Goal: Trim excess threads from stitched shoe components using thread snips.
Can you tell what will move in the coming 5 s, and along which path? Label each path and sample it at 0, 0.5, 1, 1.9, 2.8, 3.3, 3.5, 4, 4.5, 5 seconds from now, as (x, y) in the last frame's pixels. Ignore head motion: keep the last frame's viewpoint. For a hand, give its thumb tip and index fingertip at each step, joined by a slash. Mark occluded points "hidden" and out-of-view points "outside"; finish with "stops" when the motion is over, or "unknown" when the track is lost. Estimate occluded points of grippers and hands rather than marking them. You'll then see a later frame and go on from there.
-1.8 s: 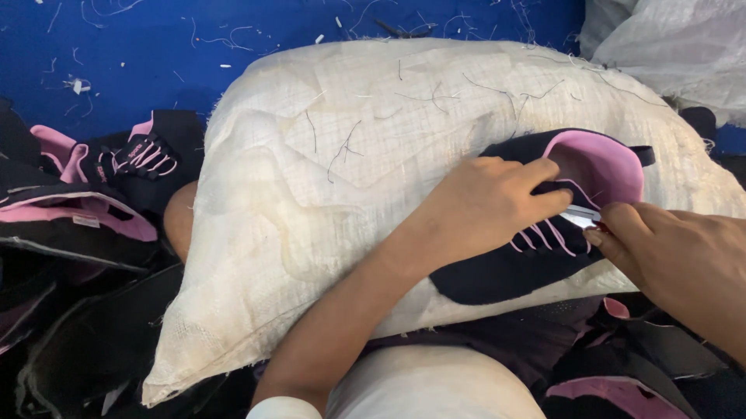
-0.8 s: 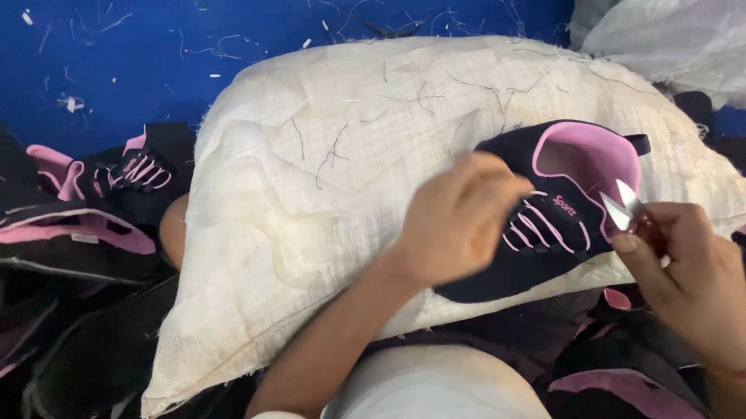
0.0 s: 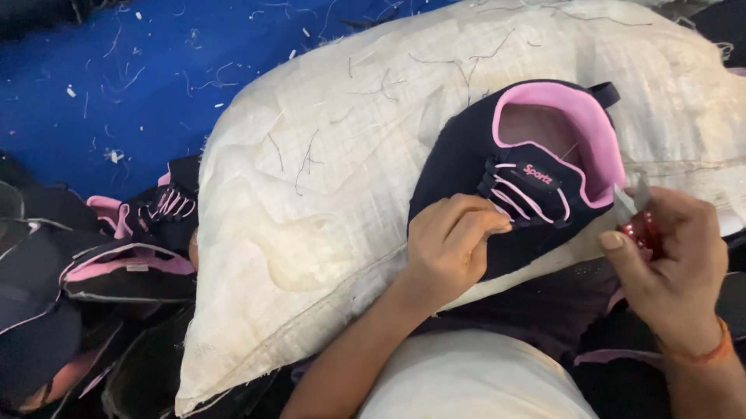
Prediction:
navy shoe upper with pink lining and laces: (515, 184) (521, 177) (514, 177) (513, 176) (547, 206) (547, 205) (558, 205) (543, 193) (543, 199) (547, 210)
red-handled thread snips: (640, 223) (612, 258) (567, 245) (576, 233) (689, 237) (699, 227) (716, 233) (675, 219) (655, 222) (666, 214)
left hand: (494, 219)/(500, 222) (548, 228)/(542, 226) (537, 228)/(536, 225) (525, 231)/(522, 230) (515, 245)/(517, 204) (561, 295)/(571, 258) (532, 294)/(548, 270) (550, 255)/(578, 239) (582, 247)/(594, 242) (580, 242)/(588, 239)
right hand: (604, 232)/(649, 212) (595, 267)/(606, 252) (578, 253)/(558, 273) (587, 241)/(567, 260) (651, 229)/(642, 203) (644, 239)/(671, 199) (673, 230)/(683, 200) (654, 211)/(659, 194) (624, 212)/(651, 181) (638, 203)/(643, 175)

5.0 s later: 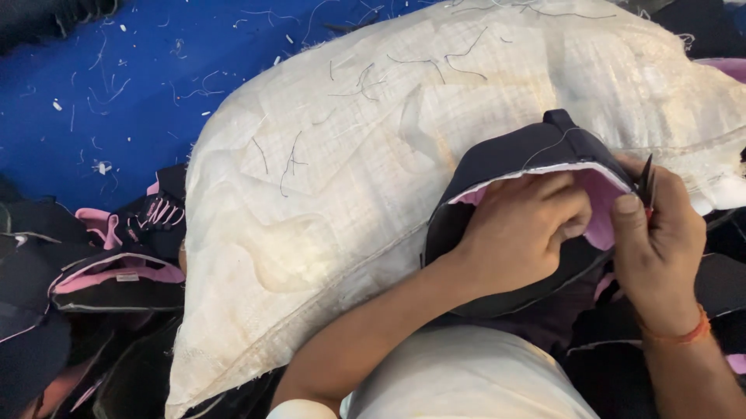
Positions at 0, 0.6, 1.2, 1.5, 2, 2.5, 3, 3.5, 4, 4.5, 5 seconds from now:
navy shoe upper with pink lining and laces: (530, 200) (535, 212) (510, 204) (506, 207) (504, 209) (502, 205) (504, 205) (504, 207) (516, 203) (520, 193) (521, 190)
red-handled thread snips: (647, 198) (662, 240) (564, 243) (548, 238) (535, 227) (508, 228) (513, 231) (511, 226) (512, 228) (531, 229) (530, 213)
left hand: (565, 230)/(572, 227) (512, 249)/(520, 226) (503, 202)/(514, 178) (499, 216)/(507, 192) (493, 217)/(486, 218) (473, 217)/(470, 220) (469, 219)/(466, 211) (464, 223)/(475, 213) (501, 192)/(498, 192) (502, 197)/(510, 177) (481, 191)/(499, 173)
right hand: (618, 188)/(624, 160) (609, 212)/(643, 189) (543, 254)/(587, 233) (531, 249)/(563, 224) (521, 238)/(548, 216) (499, 244)/(529, 223) (503, 246)/(532, 224) (507, 237)/(522, 215) (509, 244)/(531, 221) (518, 244)/(543, 222) (515, 224)/(550, 217)

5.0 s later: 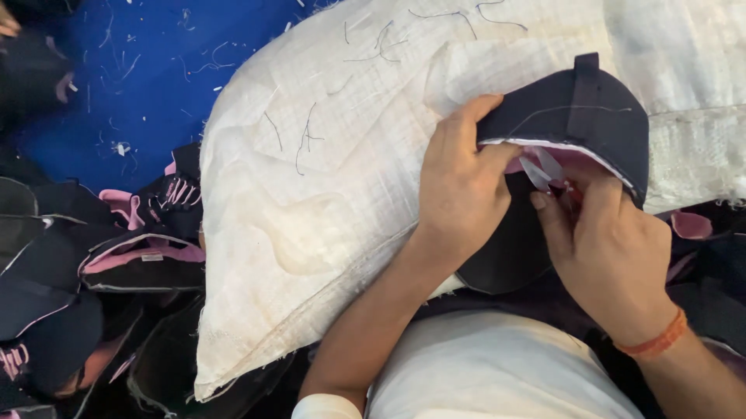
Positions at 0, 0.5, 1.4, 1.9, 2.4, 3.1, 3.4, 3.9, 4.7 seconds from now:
navy shoe upper with pink lining and laces: (545, 161) (547, 154) (550, 173) (533, 177) (524, 179) (492, 130) (482, 103) (473, 94) (473, 130)
red-handled thread snips: (556, 186) (549, 170) (550, 188) (541, 191) (536, 206) (601, 161) (584, 162) (633, 173) (600, 151)
left hand: (498, 165)/(518, 143) (503, 159)/(520, 147) (515, 180)/(536, 165) (197, 139)/(178, 113) (448, 168)/(449, 130) (401, 136)/(390, 100) (506, 167)/(507, 154) (521, 137)/(537, 112) (506, 187)/(514, 164)
right hand: (539, 199)/(580, 189) (537, 182)/(565, 164) (529, 202)/(559, 184) (529, 205)/(559, 184) (519, 225)/(548, 184) (570, 170)/(617, 147) (561, 172)/(603, 136) (609, 135)/(612, 130) (552, 144)/(582, 123)

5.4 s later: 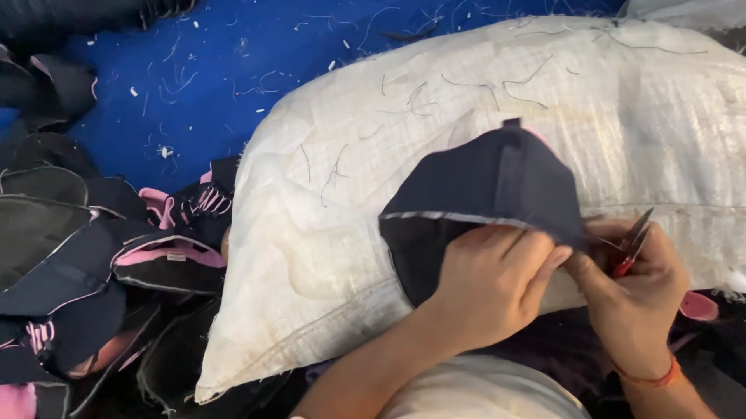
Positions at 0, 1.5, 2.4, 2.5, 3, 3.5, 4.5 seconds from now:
navy shoe upper with pink lining and laces: (484, 215) (441, 235) (489, 232) (518, 231) (516, 248) (515, 251) (526, 242)
red-handled thread snips: (628, 250) (565, 250) (606, 260) (596, 271) (583, 282) (645, 260) (666, 257)
left hand: (565, 249)/(536, 257) (522, 263)/(512, 260) (555, 259)/(557, 222) (550, 280)/(561, 247) (546, 301)/(563, 268) (552, 303)/(566, 274) (523, 277)/(542, 246)
right hand: (570, 248)/(590, 236) (555, 258)/(577, 244) (588, 270)/(601, 243) (580, 286)/(590, 259) (565, 302)/(586, 268) (634, 282)/(623, 265) (600, 246)/(648, 220)

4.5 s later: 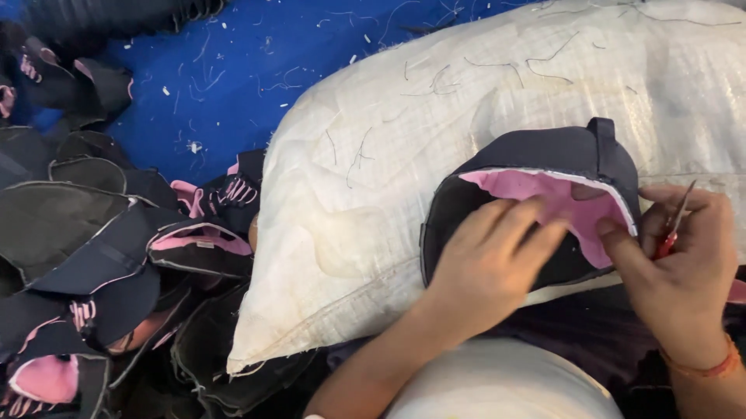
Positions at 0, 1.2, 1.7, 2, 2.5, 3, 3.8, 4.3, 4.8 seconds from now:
navy shoe upper with pink lining and laces: (530, 209) (523, 221) (606, 253) (564, 190) (609, 206) (635, 207) (653, 197) (684, 183) (669, 189)
red-handled thread snips: (673, 230) (639, 233) (726, 235) outside outside outside outside (738, 308) (711, 309)
left hand: (528, 248)/(547, 217) (520, 258)/(522, 244) (482, 326)/(474, 195) (486, 262)/(497, 256) (507, 223)/(492, 172) (506, 226)/(510, 169) (513, 235)/(491, 171) (568, 272)/(559, 259) (540, 247)/(536, 253)
right hand: (607, 221)/(654, 194) (586, 229)/(630, 196) (699, 221)/outside (714, 243)/(705, 219) (662, 240)/(682, 187) (696, 249)/(690, 214) (697, 239)/(720, 189) (679, 273)/(732, 265) (654, 270)/(700, 252)

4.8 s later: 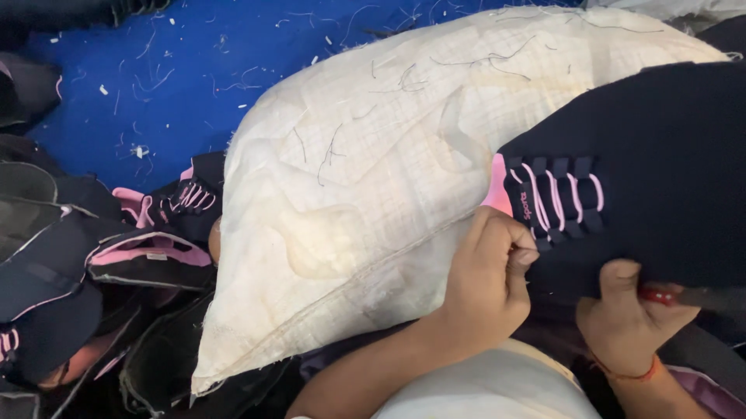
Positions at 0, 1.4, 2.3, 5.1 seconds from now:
navy shoe upper with pink lining and laces: (629, 186) (605, 157) (610, 159) outside
red-handled thread snips: (667, 296) (577, 260) (568, 258) hidden
left hand: (522, 244)/(521, 249) (513, 236)/(525, 231) (513, 248)/(528, 234) (707, 186)/outside
right hand: (615, 264)/(653, 244) (556, 272)/(591, 252) (559, 274)/(580, 253) outside

